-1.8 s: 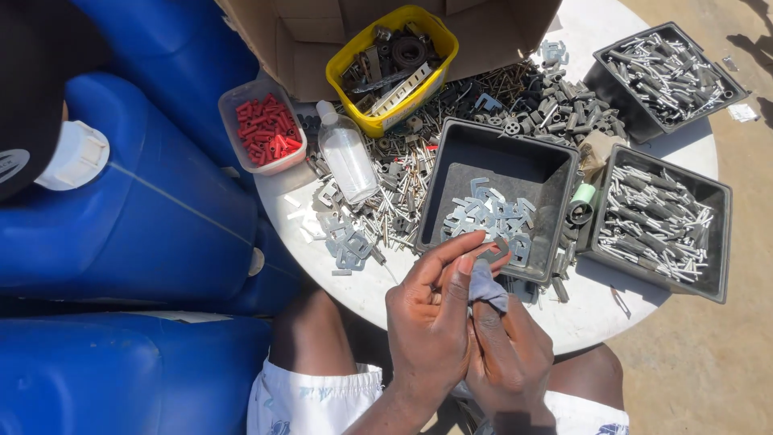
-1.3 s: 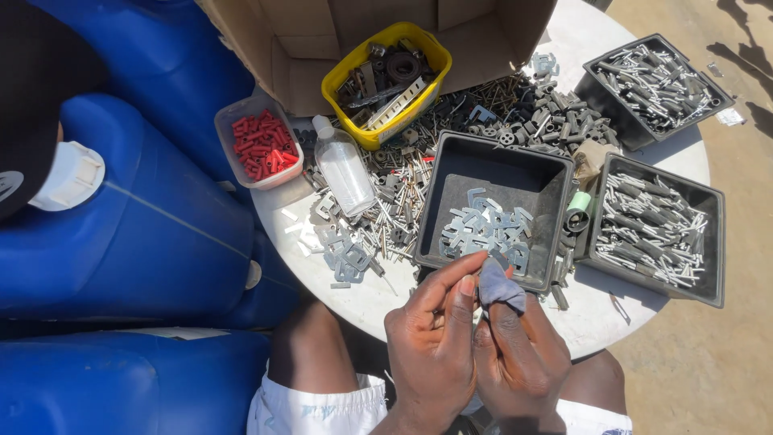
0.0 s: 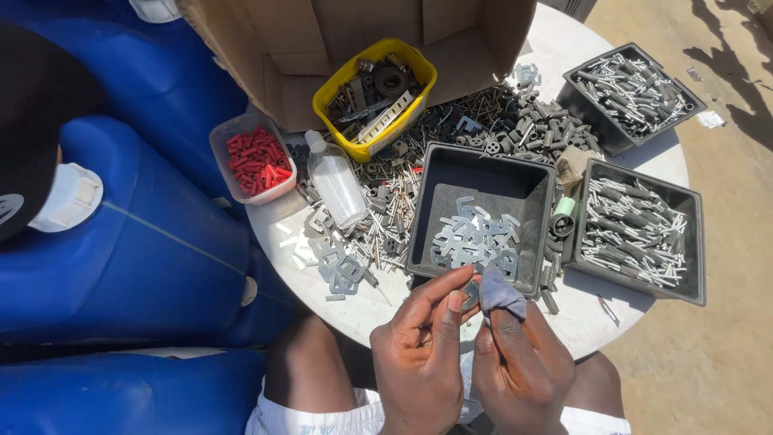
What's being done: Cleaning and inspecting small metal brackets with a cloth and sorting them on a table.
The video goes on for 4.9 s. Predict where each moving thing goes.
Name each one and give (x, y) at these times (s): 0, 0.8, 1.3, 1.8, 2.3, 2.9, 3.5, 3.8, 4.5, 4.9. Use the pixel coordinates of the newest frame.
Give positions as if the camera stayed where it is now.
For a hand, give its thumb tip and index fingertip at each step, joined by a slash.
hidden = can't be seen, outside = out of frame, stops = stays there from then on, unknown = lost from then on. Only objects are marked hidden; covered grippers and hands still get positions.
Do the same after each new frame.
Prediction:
blue-grey cloth: (500, 294) (484, 293) (454, 303) (448, 308) (452, 313) (540, 304) (458, 315) (478, 317) (513, 312) (500, 305)
flat notched metal bracket: (470, 294) (453, 276) (454, 269) (450, 266) (448, 268) (498, 305) (449, 282) (453, 296) (477, 296) (486, 276)
left hand: (456, 296)/(470, 273) (434, 282)/(443, 256) (431, 282)/(445, 258) (421, 278)/(440, 252) (421, 276)/(440, 257) (503, 314)/(506, 302) (431, 276)/(429, 278) (436, 293)/(436, 294) (459, 286)/(465, 286) (488, 303)/(496, 253)
right hand: (495, 318)/(483, 297) (475, 328)/(474, 308) (458, 323)/(445, 304) (452, 327)/(446, 335) (452, 338)/(448, 331) (518, 317)/(532, 301) (455, 337)/(452, 333) (467, 339)/(465, 332) (493, 330)/(492, 319) (485, 320)/(491, 307)

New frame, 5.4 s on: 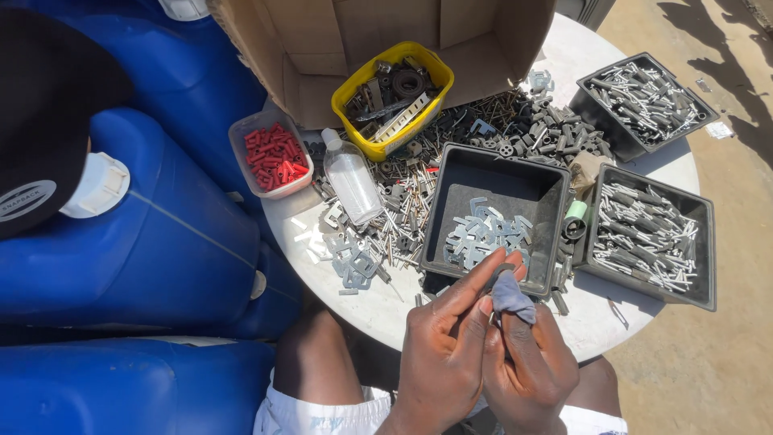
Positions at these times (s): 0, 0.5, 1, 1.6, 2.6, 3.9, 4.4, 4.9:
blue-grey cloth: (512, 298) (487, 304) (493, 302) (512, 298) (515, 305) (486, 322) (470, 319) (485, 294)
flat notched metal bracket: (499, 274) (488, 270) (490, 273) (485, 282) (491, 290) (440, 270) (449, 270) (476, 269)
left hand: (490, 297)/(504, 251) (469, 294)/(496, 249) (470, 299)/(495, 257) (476, 297)/(492, 261) (486, 307)/(503, 270) (428, 272)/(442, 259) (439, 274)/(455, 260) (466, 280)/(478, 265)
right hand: (497, 321)/(498, 312) (482, 324)/(478, 310) (493, 319)/(483, 313) (503, 307)/(498, 286) (495, 317)/(488, 313) (484, 335)/(478, 337) (471, 331)/(467, 336) (492, 312)/(476, 309)

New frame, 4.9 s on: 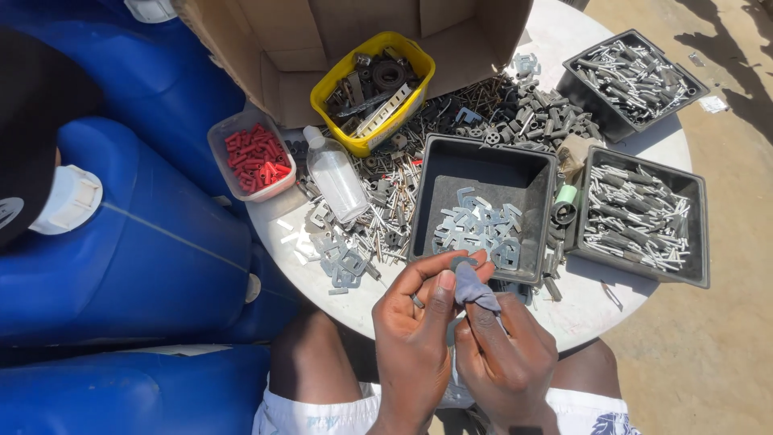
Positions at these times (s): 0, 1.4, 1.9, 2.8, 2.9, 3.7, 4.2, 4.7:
blue-grey cloth: (473, 289) (575, 279) (551, 285) (487, 293) (502, 283) (492, 302) (488, 287) (490, 294)
flat notched metal bracket: hidden (340, 248) (354, 221) (484, 253) (490, 257) (464, 287) (472, 261) (462, 273)
left hand: (451, 276)/(464, 259) (358, 241)/(349, 243) (341, 218)/(358, 212) (460, 277)/(486, 256) (465, 281)/(486, 255) (433, 277)/(460, 252) (452, 283)/(471, 258) (444, 273)/(465, 274)
right hand: (482, 306)/(465, 304) (562, 292)/(558, 286) (543, 307)/(544, 277) (482, 312)/(478, 312) (498, 300)/(488, 307) (481, 326)/(480, 294) (488, 309)/(476, 291) (480, 330)/(478, 311)

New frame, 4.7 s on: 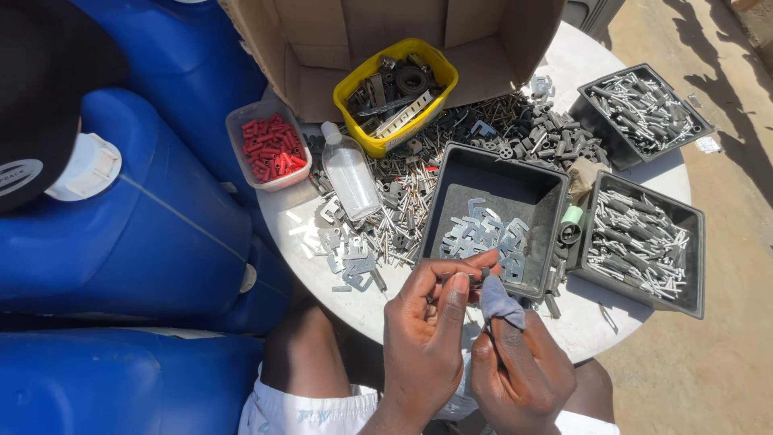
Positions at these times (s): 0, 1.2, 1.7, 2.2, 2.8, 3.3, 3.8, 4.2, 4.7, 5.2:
blue-grey cloth: (500, 302) (485, 291) (492, 323) (470, 303) (506, 309) (513, 295) (489, 295) (493, 294) (474, 296) (479, 298)
flat notched metal bracket: (478, 278) (459, 274) (472, 279) (485, 283) (487, 288) (485, 280) (471, 282) (485, 279) (485, 275) (479, 276)
left hand: (462, 277)/(479, 280) (461, 274)/(483, 267) (449, 271)/(486, 258) (446, 277)/(493, 266) (473, 280)/(505, 270) (472, 276)/(499, 263) (463, 289)/(493, 269) (474, 295)/(496, 262) (460, 298)/(493, 256) (464, 278)/(489, 262)
right hand: (489, 336)/(485, 318) (479, 321)/(474, 305) (493, 349)/(482, 331) (473, 327)/(461, 322) (510, 316)/(502, 318) (504, 319)/(502, 302) (488, 314)/(480, 310) (494, 313)/(482, 304) (479, 319)/(467, 311) (479, 318)/(470, 308)

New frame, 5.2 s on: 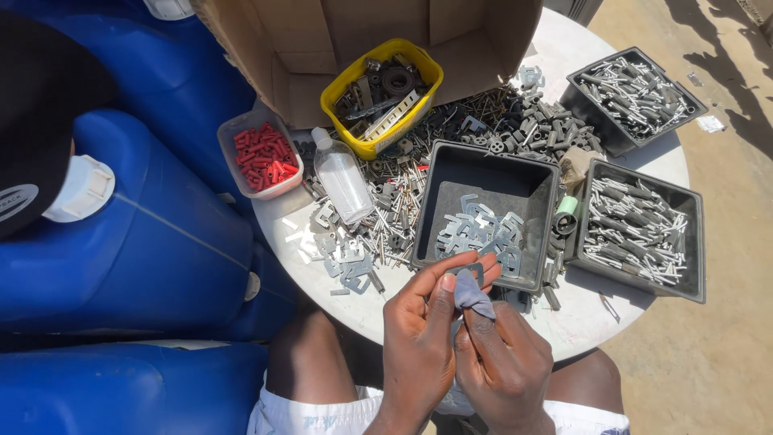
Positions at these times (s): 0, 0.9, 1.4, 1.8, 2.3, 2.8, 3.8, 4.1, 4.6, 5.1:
blue-grey cloth: (472, 295) (473, 307) (505, 311) (540, 308) (538, 303) (498, 311) (481, 294) (481, 292) (497, 276) (492, 285)
flat notched metal bracket: (469, 273) (447, 270) (471, 246) hidden hidden hidden hidden hidden hidden hidden
flat notched metal bracket: hidden hidden hidden hidden (346, 256) (450, 250) (481, 261) (483, 262) (481, 275) (495, 264)
left hand: (454, 276)/(479, 258) (430, 267)/(456, 257) (477, 242)/(478, 231) (374, 245)/(375, 237) (359, 254)/(355, 243) (442, 261)/(454, 236) (465, 285)/(480, 260) (465, 286)/(481, 262) (472, 296)/(477, 265) (476, 295)/(489, 257)
right hand: (473, 315)/(464, 305) (478, 328)/(468, 320) (500, 339)/(500, 325) (538, 328)/(536, 309) (533, 326)/(539, 307) (492, 336)/(489, 304) (480, 315)/(473, 305) (485, 313)/(472, 313) (490, 300)/(487, 294) (486, 306)/(481, 288)

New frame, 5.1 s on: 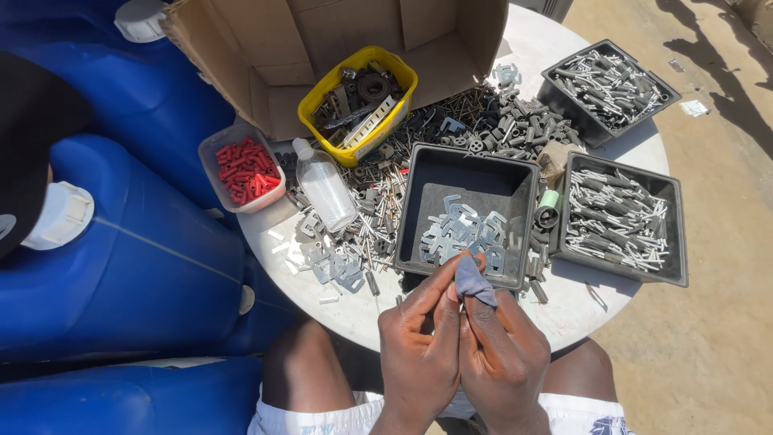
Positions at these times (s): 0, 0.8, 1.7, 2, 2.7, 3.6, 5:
blue-grey cloth: (472, 282) (462, 290) (461, 286) (438, 299) (467, 295) (473, 294) (449, 294)
flat notched metal bracket: (472, 261) (465, 267) (465, 263) (440, 262) (423, 267) (458, 280) (460, 271)
left hand: (454, 292)/(466, 254) (449, 290)/(467, 262) (447, 292)/(470, 263) (409, 279)/(441, 254) (412, 267)/(424, 267) (449, 289)/(475, 257) (412, 282)/(463, 253)
right hand: (467, 303)/(462, 285) (463, 309)/(457, 295) (460, 306)/(451, 292) (443, 320)/(432, 311) (463, 321)/(460, 311) (474, 313)/(464, 315) (448, 316)/(441, 306)

